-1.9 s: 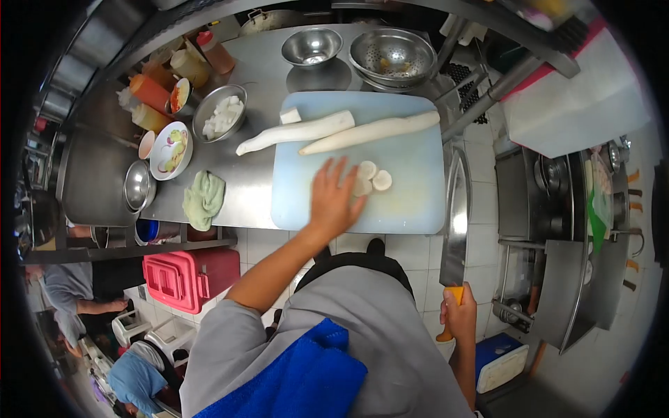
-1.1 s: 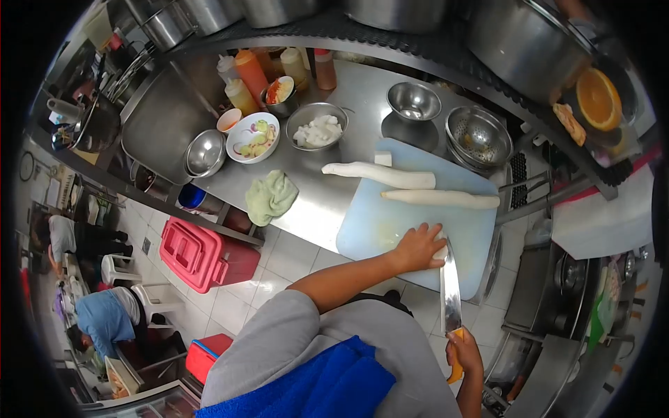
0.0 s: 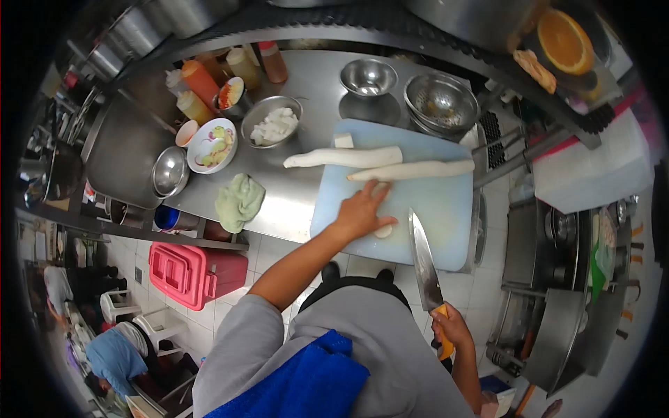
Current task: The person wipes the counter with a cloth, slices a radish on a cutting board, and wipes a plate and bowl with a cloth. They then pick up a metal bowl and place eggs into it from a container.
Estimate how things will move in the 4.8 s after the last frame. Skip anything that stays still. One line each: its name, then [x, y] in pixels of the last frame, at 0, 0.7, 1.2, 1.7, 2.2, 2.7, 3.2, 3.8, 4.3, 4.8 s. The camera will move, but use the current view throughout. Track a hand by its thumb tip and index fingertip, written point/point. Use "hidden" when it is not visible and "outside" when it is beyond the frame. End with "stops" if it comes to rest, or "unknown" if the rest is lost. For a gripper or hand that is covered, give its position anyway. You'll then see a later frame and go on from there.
large knife with yellow handle: [430, 284] [411, 273] [365, 219] [395, 242] [425, 261] [417, 277] [457, 289] [457, 297] [444, 300] [444, 301]
bunch of round radish slices: [380, 211] [381, 215] [307, 156] [279, 119] hidden hidden hidden hidden hidden hidden
short white radish chunk: [344, 141] [344, 141] [344, 141] [344, 141] [344, 141] [339, 130] [412, 225] [423, 240] stops
left hand: [392, 219]/[384, 180] [380, 233]/[391, 200] [317, 175]/[315, 135] [282, 119]/[273, 107] [339, 139]/[344, 118] [342, 135]/[339, 116] [419, 229]/[417, 208] [415, 249]/[432, 225] [417, 251]/[434, 240] [419, 251]/[434, 241]
right hand: [432, 310]/[433, 312] [417, 293]/[420, 295] [370, 237]/[383, 242] [398, 267]/[404, 271] [419, 289]/[422, 292] [413, 309]/[416, 311] [458, 314]/[459, 312] [460, 314]/[462, 315] [449, 319]/[450, 324] [450, 320]/[452, 320]

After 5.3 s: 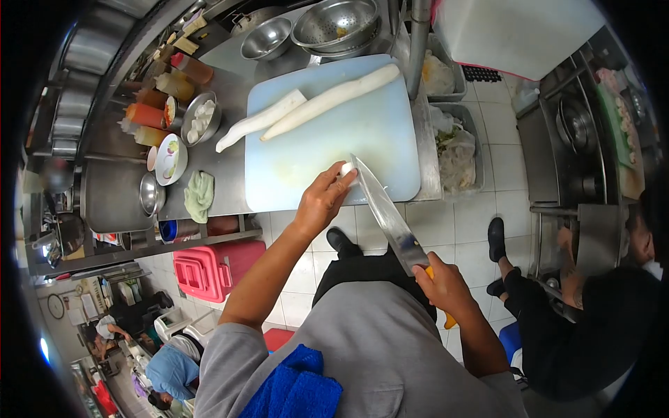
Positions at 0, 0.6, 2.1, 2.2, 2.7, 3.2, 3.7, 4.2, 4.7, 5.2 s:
large knife with yellow handle: [403, 241] [403, 243] [403, 245] [403, 245] [400, 241] [395, 236] [430, 235] [413, 237] stops
left hand: [346, 186]/[356, 170] [348, 185]/[356, 169] [347, 185]/[357, 168] [345, 186]/[357, 168] [343, 186]/[358, 168] [346, 185]/[357, 170] [349, 186]/[347, 159] [356, 182]/[362, 163] stops
right hand: [416, 267]/[427, 266] [414, 269]/[424, 268] [414, 272]/[423, 270] [414, 270]/[426, 271] [411, 266]/[423, 267] [403, 259]/[411, 251] [436, 260]/[437, 266] [423, 263]/[431, 268] stops

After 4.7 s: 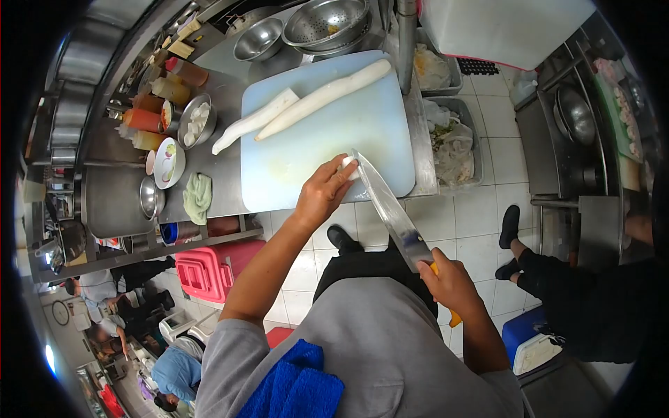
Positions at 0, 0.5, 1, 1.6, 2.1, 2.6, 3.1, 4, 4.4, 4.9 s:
right hand: [420, 262]/[430, 262] [420, 263]/[431, 261] [409, 255]/[420, 254] [419, 268]/[430, 269] [416, 263]/[428, 268] [408, 254]/[413, 249] [422, 259]/[428, 265] [420, 261]/[429, 260] [416, 260]/[428, 257] [412, 252]/[422, 251]

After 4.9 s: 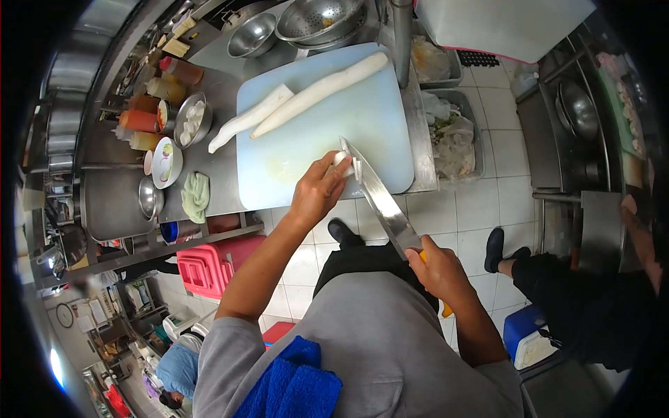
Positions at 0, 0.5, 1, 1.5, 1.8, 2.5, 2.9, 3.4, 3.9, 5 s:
large knife with yellow handle: [395, 225] [403, 232] [396, 223] [415, 221] [410, 228] [407, 226] [404, 226] [408, 227] [403, 222] [409, 227]
right hand: [410, 251]/[420, 249] [417, 258]/[430, 259] [408, 249]/[419, 252] [422, 246]/[420, 247] [420, 255]/[425, 257] [420, 255]/[428, 256] [418, 254]/[430, 258] [422, 254]/[433, 259] [417, 249]/[426, 248] [423, 254]/[431, 250]

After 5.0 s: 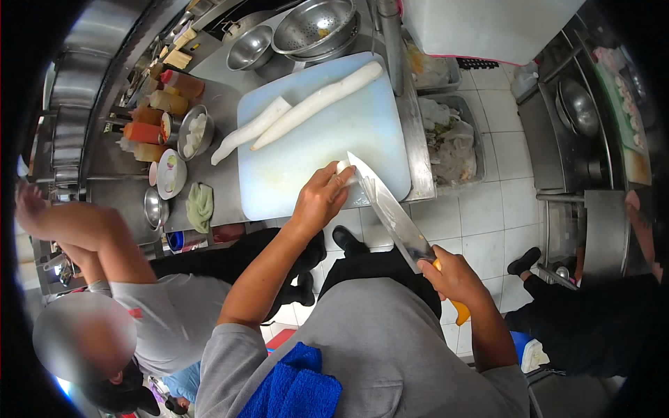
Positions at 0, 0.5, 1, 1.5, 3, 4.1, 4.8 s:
large knife with yellow handle: [407, 235] [401, 230] [402, 227] [414, 229] [423, 210] [436, 205] [434, 210]
short white radish chunk: [346, 171] [345, 171] [345, 171] [347, 171] hidden [357, 153] [357, 163]
left hand: [343, 187]/[353, 166] [343, 186]/[353, 164] [344, 186]/[352, 165] [344, 186]/[338, 152] [352, 177]/[351, 145] [356, 157]/[357, 152] [358, 170]/[353, 144]
right hand: [420, 261]/[429, 258] [412, 251]/[419, 254] [415, 247]/[418, 248] [428, 249]/[437, 255] [442, 243]/[448, 249] [448, 240]/[455, 240] [448, 243]/[453, 245]

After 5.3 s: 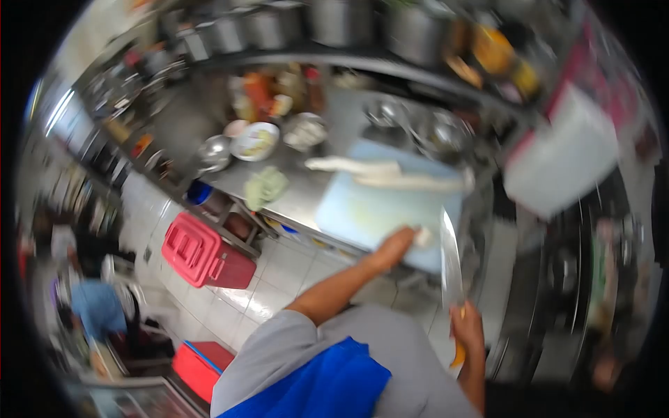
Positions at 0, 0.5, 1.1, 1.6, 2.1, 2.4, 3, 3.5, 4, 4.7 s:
large knife with yellow handle: [453, 287] [451, 298] [447, 296] [438, 300] [437, 300] [436, 300] [434, 295] [435, 302] [430, 294] [455, 303]
left hand: [410, 239]/[420, 225] [418, 248]/[427, 228] [421, 245]/[430, 233] [421, 247]/[435, 235] [421, 247]/[436, 236] [421, 247]/[436, 237] [420, 248]/[434, 237] [420, 248]/[435, 238] [420, 248]/[435, 238] [443, 283]/[460, 264]
right hand: [452, 305]/[455, 311] [449, 311]/[451, 318] [448, 314]/[449, 322] [440, 318]/[442, 326] [439, 319]/[441, 327] [438, 319]/[441, 328] [436, 314]/[438, 320] [437, 322]/[441, 330] [431, 311]/[430, 313] [454, 318]/[450, 323]

